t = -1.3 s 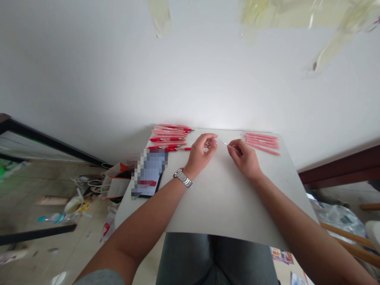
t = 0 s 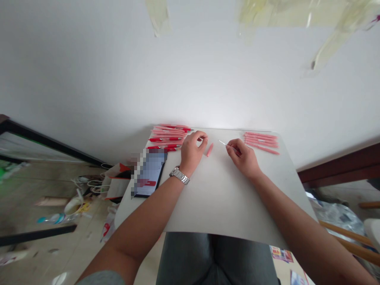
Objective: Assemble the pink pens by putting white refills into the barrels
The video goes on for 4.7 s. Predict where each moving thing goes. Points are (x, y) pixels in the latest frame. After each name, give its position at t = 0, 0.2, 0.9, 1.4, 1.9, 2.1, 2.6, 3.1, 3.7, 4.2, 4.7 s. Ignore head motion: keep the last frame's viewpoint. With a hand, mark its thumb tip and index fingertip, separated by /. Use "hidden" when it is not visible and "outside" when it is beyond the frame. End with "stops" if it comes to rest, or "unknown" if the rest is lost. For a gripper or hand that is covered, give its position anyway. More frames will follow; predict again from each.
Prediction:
white pen refill: (223, 143) (223, 143) (222, 143) (224, 142) (222, 143) (221, 142) (204, 138) (204, 141) (208, 147) hidden hidden
left hand: (206, 139)/(207, 139) (207, 141)/(208, 143) (209, 144)/(209, 144) (211, 138)/(213, 138) (223, 147)/(224, 145) (222, 144)/(222, 144) (202, 131)/(202, 131) (206, 141)/(204, 139) (207, 143)/(205, 142) (207, 140)/(208, 140) (220, 149)/(221, 146)

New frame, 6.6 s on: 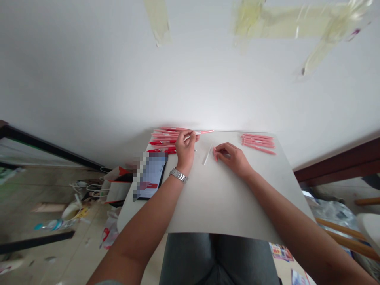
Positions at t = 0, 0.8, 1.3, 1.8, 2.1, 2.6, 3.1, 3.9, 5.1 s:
pink pen barrel: (203, 133) (224, 143) (228, 143) (227, 144) (227, 144) (232, 141) (231, 140) (233, 139) (252, 130)
left hand: (196, 132)/(194, 133) (219, 146)/(218, 146) (218, 155)/(218, 148) (216, 155)/(215, 152) (214, 155)/(214, 151) (214, 154)/(215, 152) (214, 151)/(213, 149) (235, 176)/(239, 172) (255, 180)/(255, 180)
right hand: (218, 153)/(217, 153) (233, 139)/(232, 138) (236, 139)/(236, 137) (235, 139)/(235, 135) (237, 139)/(237, 134) (240, 137)/(241, 134) (239, 138)/(240, 136) (241, 137)/(242, 137) (263, 130)/(263, 131)

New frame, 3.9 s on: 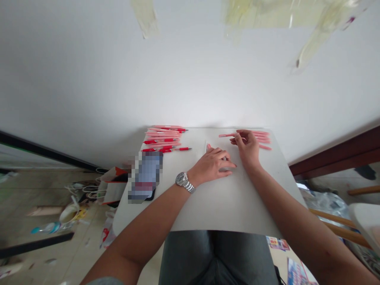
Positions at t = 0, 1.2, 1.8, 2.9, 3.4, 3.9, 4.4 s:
pink pen barrel: (229, 135) (248, 126) (243, 126) (221, 137) (218, 140) (217, 142) (216, 143)
left hand: (231, 172)/(234, 169) (251, 176)/(250, 176) (235, 159)/(235, 160) (205, 138)/(206, 133) (202, 138)/(200, 136) (205, 140)/(203, 138) (208, 142)/(208, 139)
right hand: (236, 133)/(237, 133) (258, 125)/(258, 127) (252, 126)/(252, 127) (228, 141)/(229, 140) (224, 144)/(223, 142) (223, 145)/(221, 144) (222, 147)/(220, 145)

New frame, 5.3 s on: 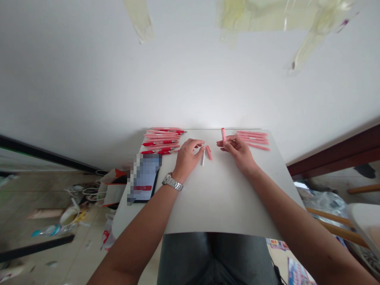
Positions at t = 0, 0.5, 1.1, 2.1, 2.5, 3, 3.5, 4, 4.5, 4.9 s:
white pen refill: (204, 156) (204, 156) (204, 156) (204, 156) (204, 156) (204, 156) (204, 156) (204, 156) (201, 152) (199, 148)
pink pen barrel: (223, 137) (227, 135) (226, 135) (223, 137) (217, 143) (215, 144) (216, 143) (225, 137) stops
left hand: (203, 147)/(205, 144) (209, 149)/(208, 147) (212, 149)/(209, 149) (210, 136)/(209, 136) (203, 134)/(200, 135) (206, 138)/(203, 139) (203, 140)/(204, 139) (202, 146)/(204, 144) (201, 148)/(200, 149) (199, 146)/(200, 148)
right hand: (226, 143)/(225, 142) (227, 142)/(228, 140) (226, 142)/(227, 140) (225, 143)/(225, 142) (220, 148)/(221, 146) (218, 150)/(220, 148) (220, 149)/(220, 146) (226, 143)/(226, 141) stops

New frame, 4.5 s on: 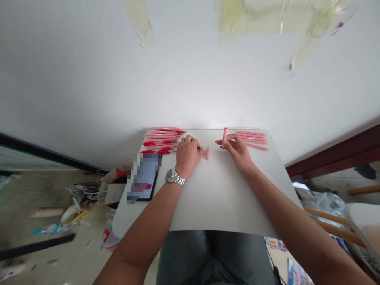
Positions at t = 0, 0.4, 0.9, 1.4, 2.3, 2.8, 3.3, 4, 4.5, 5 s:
white pen refill: (199, 151) (197, 148) (194, 144) (189, 136) (194, 135) (198, 136) (207, 140) (238, 125) (240, 126) (242, 131)
pink pen barrel: (225, 137) (223, 137) (216, 142) (213, 145) (213, 144) (214, 142) (219, 147) (237, 139) stops
short pink pen grip section: (208, 153) (208, 153) (208, 153) (208, 153) (208, 153) (208, 153) (208, 153) (217, 152) (213, 151) (213, 150)
left hand: (200, 148)/(199, 149) (199, 146)/(199, 148) (193, 133)/(192, 139) (185, 129)/(185, 130) (192, 132)/(193, 131) (197, 135)/(198, 133) (205, 138)/(206, 134) (219, 156)/(222, 148) (215, 154)/(219, 153) (212, 152)/(219, 150)
right hand: (225, 142)/(226, 141) (224, 143)/(225, 141) (219, 148)/(220, 147) (217, 151)/(218, 149) (218, 149)/(219, 148) (220, 148)/(220, 147) (217, 150)/(215, 146) (238, 133)/(232, 134) (240, 133)/(234, 141) (238, 135)/(235, 146)

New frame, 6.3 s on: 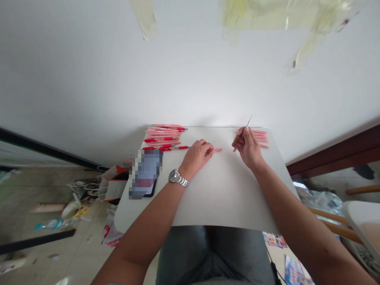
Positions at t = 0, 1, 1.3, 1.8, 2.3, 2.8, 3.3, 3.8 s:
white pen refill: (249, 122) (217, 141) (213, 147) (213, 146) (213, 146) (213, 144) stops
left hand: (213, 152)/(214, 152) (203, 151)/(208, 150) (205, 150)/(208, 150) (204, 148)/(206, 150) (209, 150)/(208, 152) (203, 136)/(202, 136) (208, 139)/(206, 139) (213, 143)/(212, 142)
right hand: (248, 127)/(241, 137) (223, 146)/(219, 147) (219, 151)/(217, 153) (219, 150)/(217, 152) (219, 150)/(216, 151) (219, 149)/(216, 149) stops

